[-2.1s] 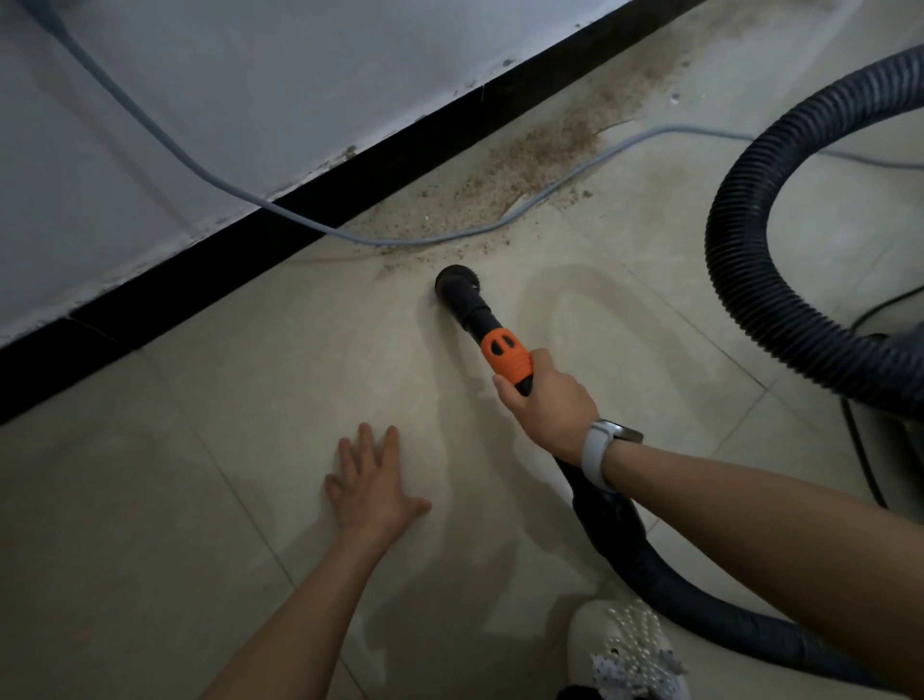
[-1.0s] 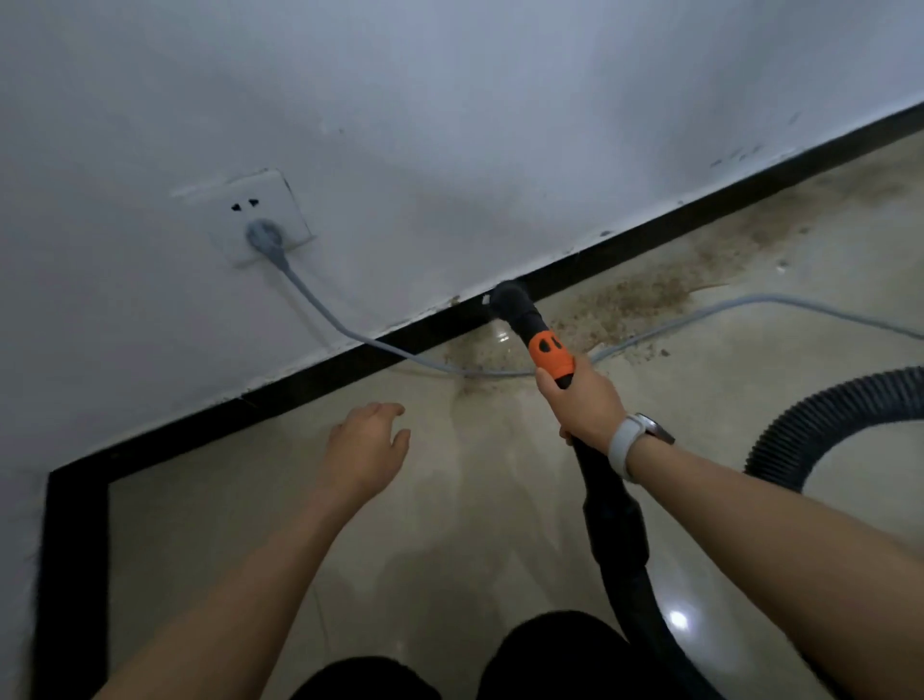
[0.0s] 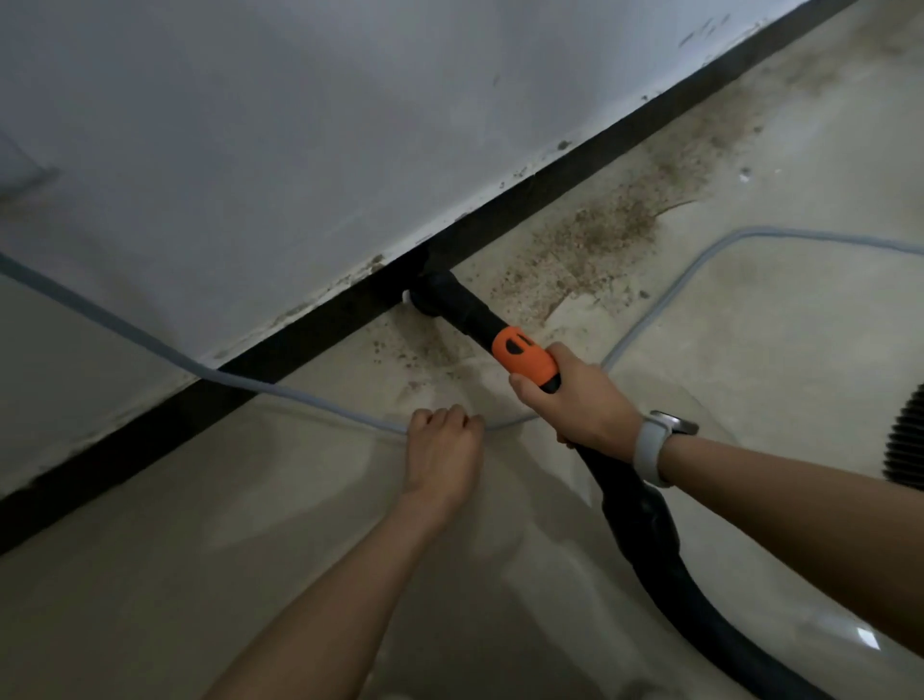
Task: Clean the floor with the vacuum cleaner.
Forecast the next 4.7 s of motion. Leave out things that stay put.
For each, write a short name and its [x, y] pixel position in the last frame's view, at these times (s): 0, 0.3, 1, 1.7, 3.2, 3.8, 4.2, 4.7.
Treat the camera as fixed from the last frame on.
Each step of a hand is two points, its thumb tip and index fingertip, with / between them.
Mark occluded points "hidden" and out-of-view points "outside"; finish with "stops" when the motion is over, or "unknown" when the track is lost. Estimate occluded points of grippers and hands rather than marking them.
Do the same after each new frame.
black and orange vacuum wand with hose: [524, 357] [501, 421] [518, 436] [407, 424] [506, 400] [430, 450] [427, 434] [497, 383]
gray power cord: [494, 426] [453, 533] [462, 574] stops
left hand: [474, 449]/[476, 440] [405, 548]/[407, 551] [393, 508]/[353, 445] [393, 517]/[327, 448] [390, 520]/[341, 441] [389, 403]/[393, 403] [397, 405]/[388, 405] [481, 346]/[482, 357]
right hand: [508, 374]/[531, 373] [486, 445]/[514, 436] [504, 453]/[536, 437] [402, 445]/[428, 419] [487, 415]/[519, 408] [470, 531]/[489, 514] [458, 508]/[483, 495] [509, 454]/[537, 450]

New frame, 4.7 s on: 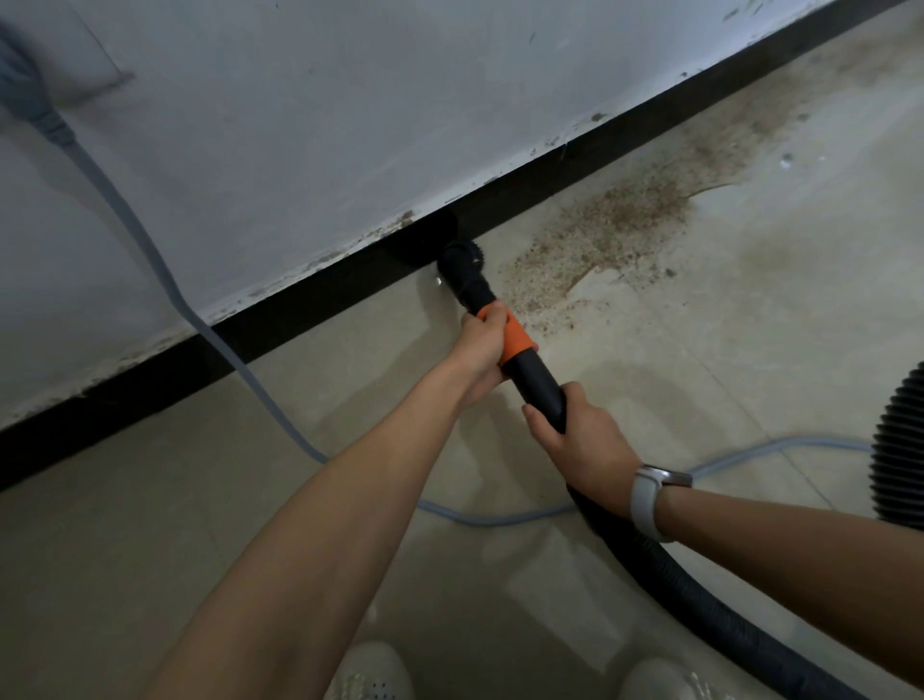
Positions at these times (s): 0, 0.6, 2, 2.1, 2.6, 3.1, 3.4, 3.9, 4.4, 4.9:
black and orange vacuum wand with hose: [514, 339] [497, 412] [631, 403] [628, 403] [620, 434] [630, 416] [580, 360] [669, 523] [690, 569] [738, 604]
left hand: [501, 303]/[502, 315] [472, 381]/[455, 385] [611, 365]/[566, 368] [603, 366]/[559, 368] [591, 399]/[556, 401] [610, 390]/[604, 391] [483, 419]/[458, 393] [463, 470]/[440, 408] stops
right hand: [521, 407]/[549, 406] [522, 482]/[549, 476] [644, 467]/[672, 480] [640, 472]/[666, 481] [639, 503]/[660, 508] [625, 457]/[643, 443] [556, 362]/[589, 314] [590, 455]/[598, 422] [570, 498]/[565, 450] [606, 537]/[599, 497]

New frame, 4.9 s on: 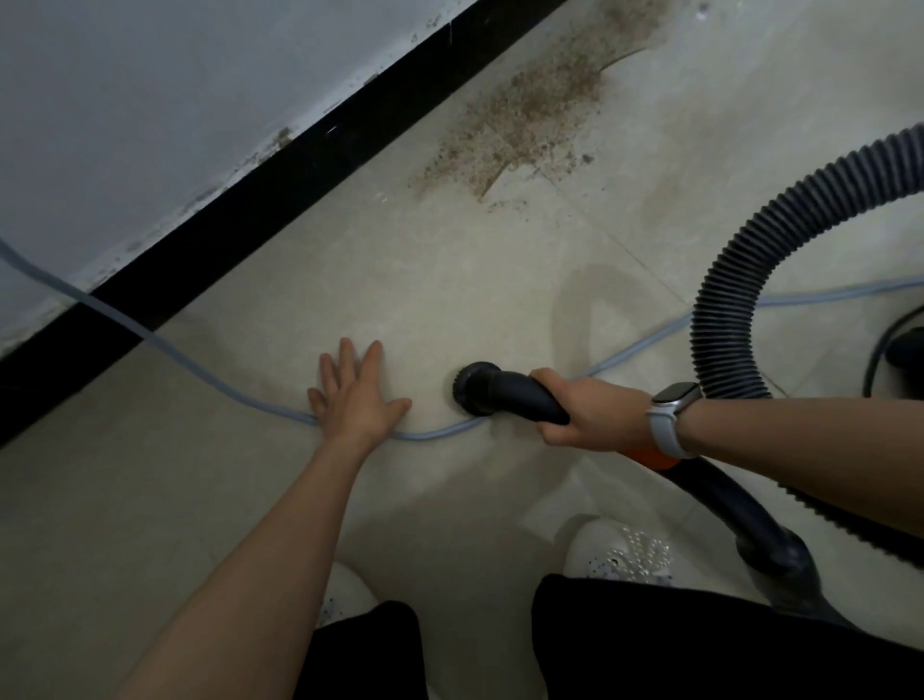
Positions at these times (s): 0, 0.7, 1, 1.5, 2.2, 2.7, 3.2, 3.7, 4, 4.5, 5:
black and orange vacuum wand with hose: [654, 459] [553, 325] [516, 285] [465, 280] [497, 195] [479, 210] [481, 250] [544, 191] [523, 195] [519, 188] [492, 190]
left hand: [402, 397]/[370, 339] [404, 392]/[370, 338] [414, 308]/[397, 298] [445, 246]/[425, 247] [493, 167]/[466, 174] [467, 185]/[440, 186] [467, 231]/[437, 234] [541, 170]/[508, 179] [513, 172]/[483, 181] [510, 169]/[478, 180] [482, 168]/[452, 179]
right hand: [536, 425]/[528, 391] [507, 307]/[518, 278] [496, 308]/[517, 284] [497, 343]/[510, 333] [516, 272]/[546, 265] [501, 295]/[526, 281] [500, 335]/[530, 325] [543, 274]/[570, 277] [525, 283]/[552, 279] [519, 269]/[545, 273] [502, 277]/[528, 273]

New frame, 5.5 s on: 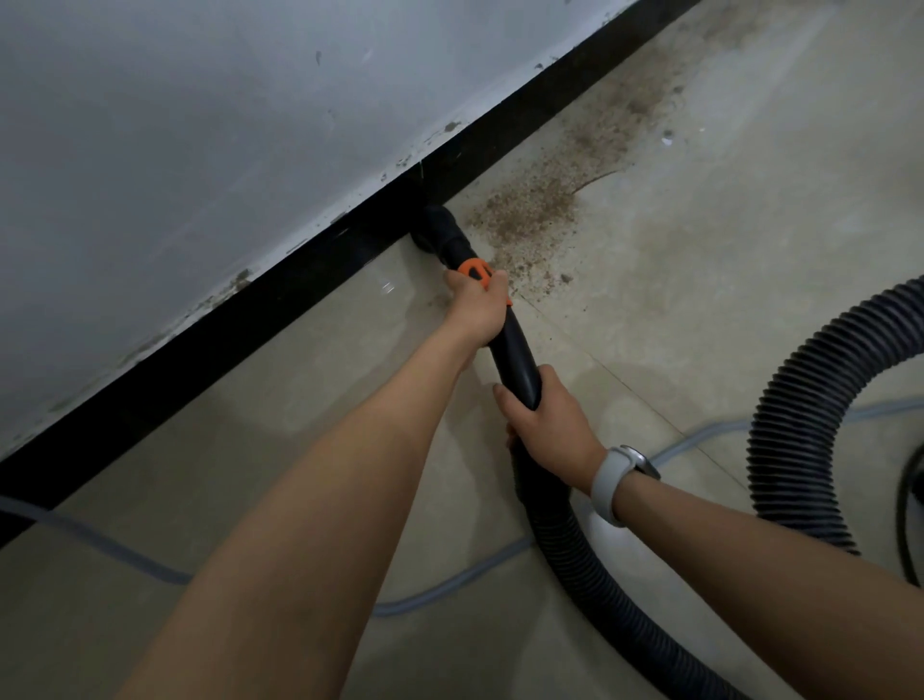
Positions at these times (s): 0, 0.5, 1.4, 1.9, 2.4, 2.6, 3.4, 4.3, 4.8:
black and orange vacuum wand with hose: [498, 310] [437, 358] [517, 360] [493, 398] [538, 394] [536, 409] [497, 447] [521, 456] [555, 432]
left hand: [496, 269]/[447, 271] [432, 332]/[378, 332] [510, 339]/[480, 334] [476, 376]/[465, 391] [520, 369]/[508, 383] [518, 383]/[511, 398] [485, 422]/[478, 433] [529, 438]/[517, 444] [430, 503]/[413, 420]
right hand: [490, 386]/[512, 387] [451, 459]/[476, 456] [525, 463]/[556, 457] [513, 516]/[535, 501] [547, 508]/[571, 496] [549, 528]/[575, 519] [525, 575]/[548, 551] [507, 497]/[540, 492] [542, 476]/[571, 478]

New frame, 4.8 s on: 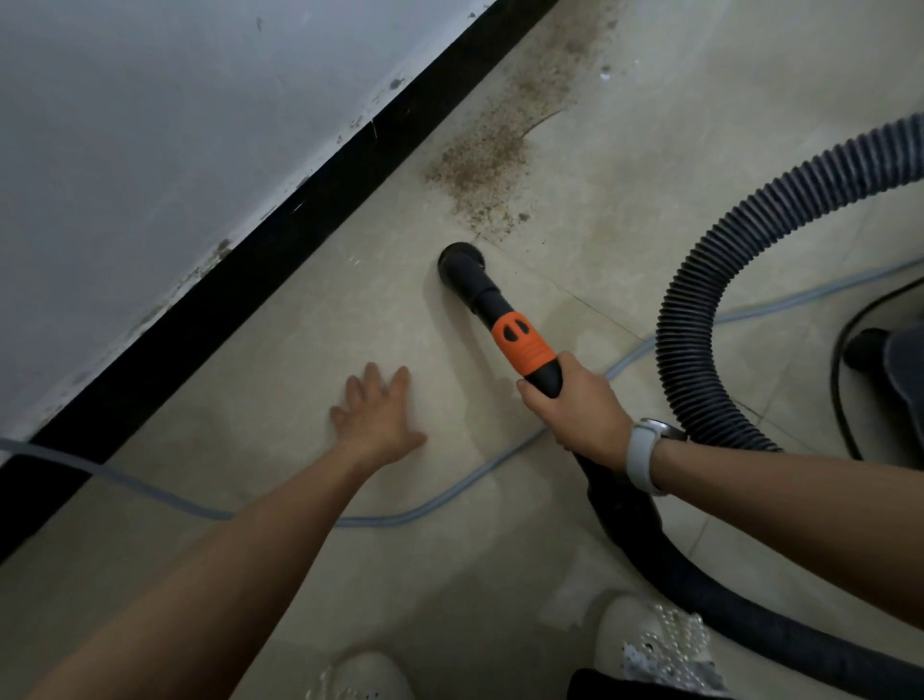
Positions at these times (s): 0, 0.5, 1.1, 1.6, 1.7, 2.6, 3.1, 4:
black and orange vacuum wand with hose: [523, 343] [524, 320] [552, 344] [524, 367] [533, 369] [435, 230] [540, 318] [536, 292]
left hand: [425, 429]/[400, 361] [414, 437]/[398, 361] [417, 433]/[399, 363] [417, 439]/[399, 364] [418, 440]/[399, 364] [407, 438]/[371, 353] [407, 435]/[374, 353] [415, 442]/[386, 356]
right hand: [516, 381]/[541, 381] [517, 356]/[539, 362] [541, 379]/[570, 375] [514, 387]/[524, 318] [522, 389]/[531, 322] [435, 250]/[442, 192] [536, 340]/[549, 274] [527, 313]/[546, 254]

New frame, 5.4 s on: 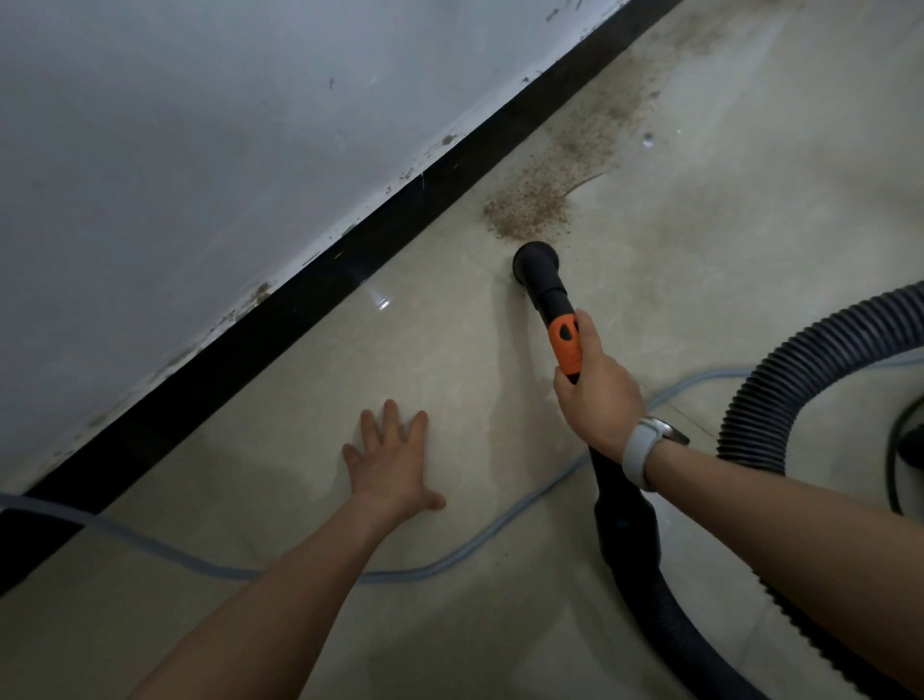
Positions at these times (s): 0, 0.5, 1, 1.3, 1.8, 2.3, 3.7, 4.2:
black and orange vacuum wand with hose: [566, 345] [501, 283] [530, 278] [590, 327] [522, 291] [504, 254] [585, 302] [545, 260]
left hand: [444, 496]/[417, 405] [441, 467]/[408, 369] [444, 468]/[411, 367] [445, 466]/[410, 370] [442, 464]/[409, 374] [442, 469]/[416, 364] [440, 466]/[417, 362] [441, 469]/[419, 351]
right hand: [558, 366]/[581, 303] [497, 303]/[518, 245] [523, 299]/[543, 242] [579, 351]/[607, 292] [518, 312]/[537, 253] [496, 276]/[514, 221] [576, 323]/[608, 268] [532, 279]/[556, 229]

